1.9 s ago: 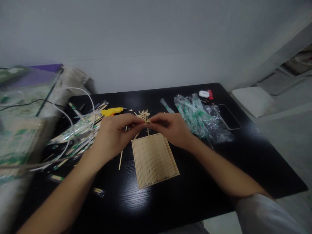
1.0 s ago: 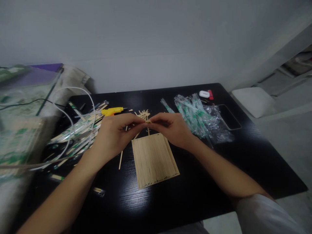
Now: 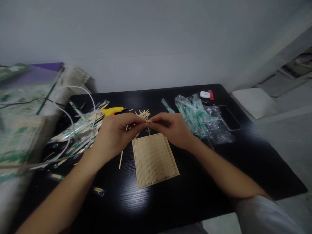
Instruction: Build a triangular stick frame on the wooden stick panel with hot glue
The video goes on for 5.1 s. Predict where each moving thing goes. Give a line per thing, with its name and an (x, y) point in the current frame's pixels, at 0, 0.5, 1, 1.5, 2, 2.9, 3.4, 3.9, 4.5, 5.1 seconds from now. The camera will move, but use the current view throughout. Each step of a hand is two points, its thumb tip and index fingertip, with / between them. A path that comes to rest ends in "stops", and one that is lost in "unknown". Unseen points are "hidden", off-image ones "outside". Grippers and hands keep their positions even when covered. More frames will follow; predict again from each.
yellow hot glue gun: (112, 111) (112, 111) (112, 111) (112, 111) (112, 111) (112, 111) (112, 111) (112, 111) (113, 111) (116, 118)
left hand: (147, 125)/(146, 124) (147, 124)/(146, 124) (147, 124)/(146, 124) (146, 126)/(146, 124) (137, 121)/(135, 116) (143, 125)/(143, 123) (135, 122)/(135, 119) (106, 137)/(103, 134) (114, 116)/(106, 123) (121, 127)/(107, 139)
right hand: (147, 125)/(146, 125) (147, 125)/(146, 125) (147, 126)/(146, 125) (147, 127)/(145, 125) (148, 128)/(147, 120) (150, 126)/(149, 121) (154, 121)/(155, 116) (154, 155)/(169, 162) (154, 161)/(167, 166) (155, 153)/(150, 149)

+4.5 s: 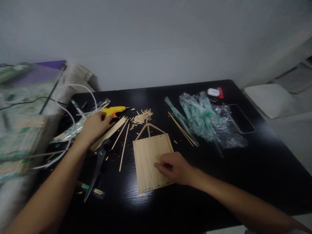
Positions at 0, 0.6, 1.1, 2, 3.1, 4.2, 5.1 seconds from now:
yellow hot glue gun: (112, 111) (113, 121) (127, 124) (132, 126) (128, 124) (106, 107) (112, 111)
left hand: (115, 115)/(107, 123) (122, 127)/(106, 141) (133, 128)/(124, 137) (137, 133)/(128, 141) (132, 130)/(123, 136) (111, 110)/(105, 120) (148, 138)/(145, 135)
right hand: (155, 165)/(169, 170) (156, 156)/(151, 151) (152, 153)/(145, 141) (153, 153)/(148, 142) (155, 151)/(153, 150) (152, 154)/(151, 156) (151, 155)/(151, 154)

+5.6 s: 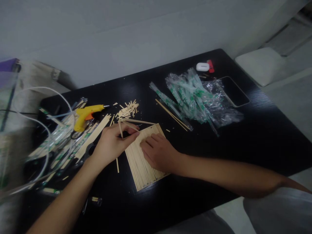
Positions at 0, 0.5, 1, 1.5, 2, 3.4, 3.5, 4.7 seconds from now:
left hand: (137, 133)/(137, 132) (138, 132)/(138, 132) (138, 132)/(139, 132) (137, 133)/(134, 129) (120, 128)/(117, 118) (129, 125)/(127, 126) stops
right hand: (145, 150)/(143, 150) (145, 150)/(143, 149) (144, 149)/(143, 149) (145, 150)/(143, 149) (144, 150)/(144, 150) (144, 149)/(145, 150) (144, 149)/(145, 150) (144, 148)/(137, 134)

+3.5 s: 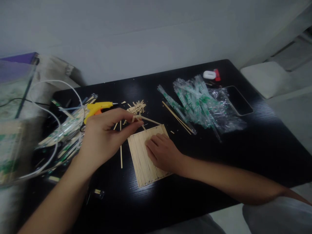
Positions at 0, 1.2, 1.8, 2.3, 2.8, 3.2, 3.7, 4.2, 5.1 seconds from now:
right hand: (147, 147)/(149, 149) (148, 146)/(143, 132) (149, 146)/(143, 137) (149, 146)/(142, 131) (148, 146)/(142, 132) (150, 147)/(145, 144) (137, 123)/(136, 111) (137, 120)/(136, 117) (136, 120)/(137, 119)

